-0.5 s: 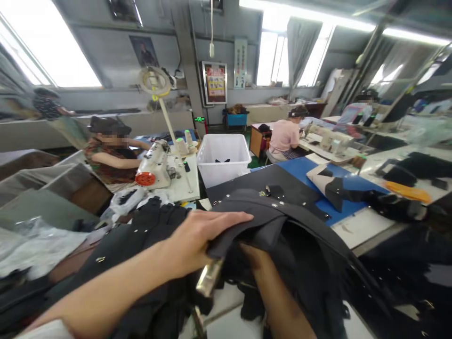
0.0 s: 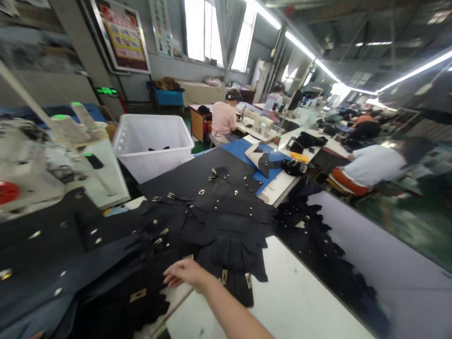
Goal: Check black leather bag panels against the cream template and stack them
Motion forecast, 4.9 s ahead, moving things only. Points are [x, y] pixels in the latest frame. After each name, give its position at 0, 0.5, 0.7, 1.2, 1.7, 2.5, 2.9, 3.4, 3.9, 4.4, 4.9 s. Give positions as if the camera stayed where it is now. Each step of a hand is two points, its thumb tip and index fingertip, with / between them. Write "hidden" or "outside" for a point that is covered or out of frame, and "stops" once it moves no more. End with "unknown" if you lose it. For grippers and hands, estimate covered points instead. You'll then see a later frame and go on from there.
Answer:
first bundle of black leather bag panels: [165, 220] [107, 230] stops
second bundle of black leather bag panels: [232, 245] [232, 245] [250, 232] [259, 221] [261, 220] [268, 217] [266, 219] [242, 206] [218, 201] [220, 200] hidden
right hand: [164, 267]/[167, 275] [253, 225]/[256, 232] [248, 214]/[252, 221] [261, 235]/[268, 234] [258, 217]/[265, 224] [256, 224]/[255, 229] [240, 214]/[237, 220] [243, 217]/[242, 222] [239, 218]/[240, 222] [231, 210]/[231, 212] [186, 209]/[191, 206]

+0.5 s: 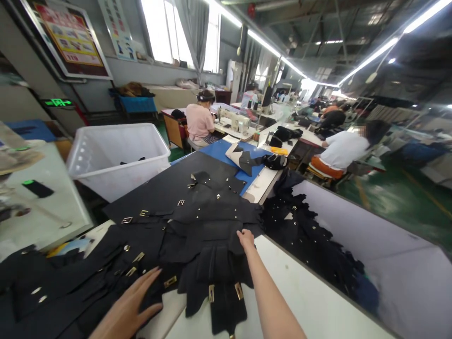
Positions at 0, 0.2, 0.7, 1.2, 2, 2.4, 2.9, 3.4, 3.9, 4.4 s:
second bundle of black leather bag panels: [215, 250] [224, 245] [236, 228] [236, 228] [242, 223] [243, 225] [217, 214] [192, 212] [182, 215] hidden
left hand: [170, 291]/[170, 264] [226, 246]/[225, 222] [216, 202]/[213, 205] [235, 238]/[234, 229] [224, 231]/[224, 228] [212, 233]/[216, 230] [186, 192]/[179, 192] unknown
right hand: [236, 230]/[240, 236] [229, 220]/[234, 226] [247, 238]/[254, 235] [239, 220]/[247, 226] [238, 229]/[238, 234] [218, 223]/[216, 229] [226, 223]/[226, 228] [222, 224]/[225, 228] [210, 218]/[211, 221] [125, 240]/[141, 232]

